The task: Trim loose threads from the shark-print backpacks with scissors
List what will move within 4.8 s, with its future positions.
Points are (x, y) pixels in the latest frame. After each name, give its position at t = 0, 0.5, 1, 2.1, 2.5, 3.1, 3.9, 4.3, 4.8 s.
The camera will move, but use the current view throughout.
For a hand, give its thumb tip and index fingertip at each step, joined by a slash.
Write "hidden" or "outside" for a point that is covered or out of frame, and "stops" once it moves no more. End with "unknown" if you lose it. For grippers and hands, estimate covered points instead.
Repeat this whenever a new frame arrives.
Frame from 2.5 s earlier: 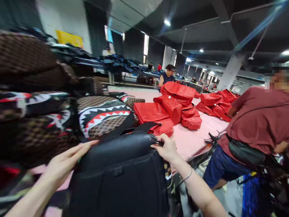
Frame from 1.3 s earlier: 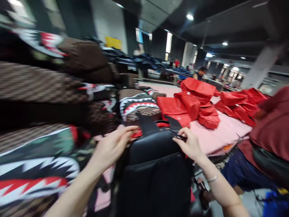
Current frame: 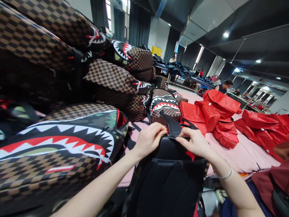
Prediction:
checkered shark-print backpack: (168, 179) (170, 169) (169, 165) (166, 157) (165, 156) stops
thread scissors with red ribbon: (182, 138) (196, 117) (202, 117) (187, 158) (183, 166) (159, 182) (153, 176) (159, 171) (163, 174)
left hand: (164, 131)/(164, 135) (176, 121)/(168, 126) (175, 113)/(174, 106) (149, 166)/(151, 159) (154, 181)/(150, 171) (146, 185)/(143, 178) (148, 183)/(145, 178) (137, 183)/(135, 179) (142, 180)/(149, 178)
right hand: (176, 138)/(180, 140) (190, 119)/(195, 123) (194, 118)/(199, 121) (182, 160)/(182, 159) (178, 166)/(177, 166) (160, 183)/(157, 181) (156, 177)/(153, 179) (159, 174)/(159, 171) (162, 175)/(161, 173)

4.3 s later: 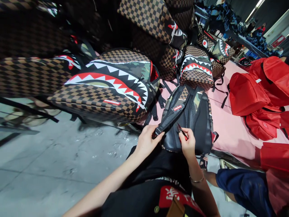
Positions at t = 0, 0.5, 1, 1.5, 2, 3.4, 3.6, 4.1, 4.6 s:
checkered shark-print backpack: (187, 119) (188, 119) (188, 120) (187, 120) (187, 119) (182, 122) (182, 122) (182, 122) (184, 123)
thread scissors with red ribbon: (181, 131) (184, 134) (179, 136) (177, 135) (201, 129) (188, 140) (187, 139) (191, 127) (187, 128)
left hand: (163, 133)/(161, 128) (166, 132)/(172, 133) (167, 134)/(172, 134) (169, 134)/(172, 135) (164, 135)/(164, 128) (178, 144)/(181, 146) (178, 144)/(181, 145) (177, 142)/(180, 141) (177, 144)/(176, 134)
right hand: (181, 133)/(181, 131) (183, 135)/(182, 133) (181, 137)/(178, 135) (180, 137)/(177, 134) (199, 132)/(200, 129) (189, 141)/(187, 138) (190, 140)/(187, 139) (189, 130)/(186, 128) (180, 128)/(185, 133)

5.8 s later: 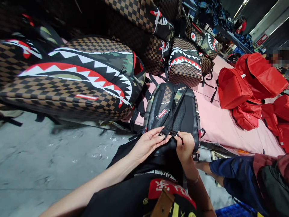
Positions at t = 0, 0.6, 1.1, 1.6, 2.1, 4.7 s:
checkered shark-print backpack: (172, 116) (172, 116) (172, 117) (172, 117) (173, 117) (176, 103)
thread scissors with red ribbon: (175, 134) (174, 134) (175, 136) (175, 136) (176, 137) (204, 133)
left hand: (165, 137)/(165, 129) (167, 138)/(167, 130) (169, 139)/(167, 131) (169, 140)/(168, 131) (170, 140)/(168, 131) (160, 52)/(165, 42)
right hand: (178, 136)/(176, 135) (177, 136)/(175, 135) (176, 138)/(176, 135) (176, 139)/(176, 136) (177, 140)/(177, 137) (203, 129)/(201, 125)

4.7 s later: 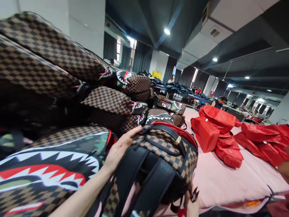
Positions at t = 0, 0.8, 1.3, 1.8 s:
checkered shark-print backpack: (151, 169) (149, 169) (169, 162) (171, 164)
thread scissors with red ribbon: (194, 195) (188, 188) (209, 179) (184, 166)
left hand: (132, 138)/(137, 127) (134, 125)/(136, 121) (155, 161)/(147, 140) (168, 172)/(164, 138)
right hand: (190, 188)/(189, 184) (184, 185)/(186, 176) (205, 170)/(206, 161) (183, 159)/(177, 150)

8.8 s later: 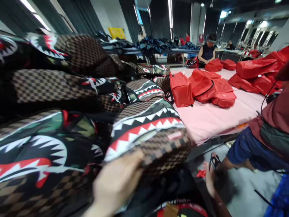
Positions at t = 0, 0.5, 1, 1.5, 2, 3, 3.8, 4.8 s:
thread scissors with red ribbon: (210, 166) (203, 175) (198, 171) (193, 167) (199, 171) (198, 166) (194, 162) (188, 161)
right hand: (207, 162)/(203, 163) (205, 171)/(203, 173) unknown

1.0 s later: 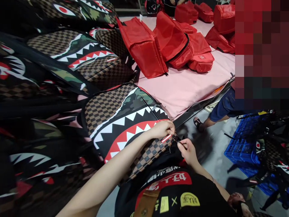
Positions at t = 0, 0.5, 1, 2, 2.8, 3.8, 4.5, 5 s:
thread scissors with red ribbon: (183, 138) (177, 137) (184, 137) (182, 134) (177, 132) (171, 133) (168, 139) (171, 150)
left hand: (172, 132)/(173, 135) (174, 129)/(174, 131) (169, 137)/(175, 135) (170, 127)/(170, 130) (158, 145)/(158, 146) (153, 146)/(154, 147) (153, 143)/(157, 146) (158, 140)/(159, 145)

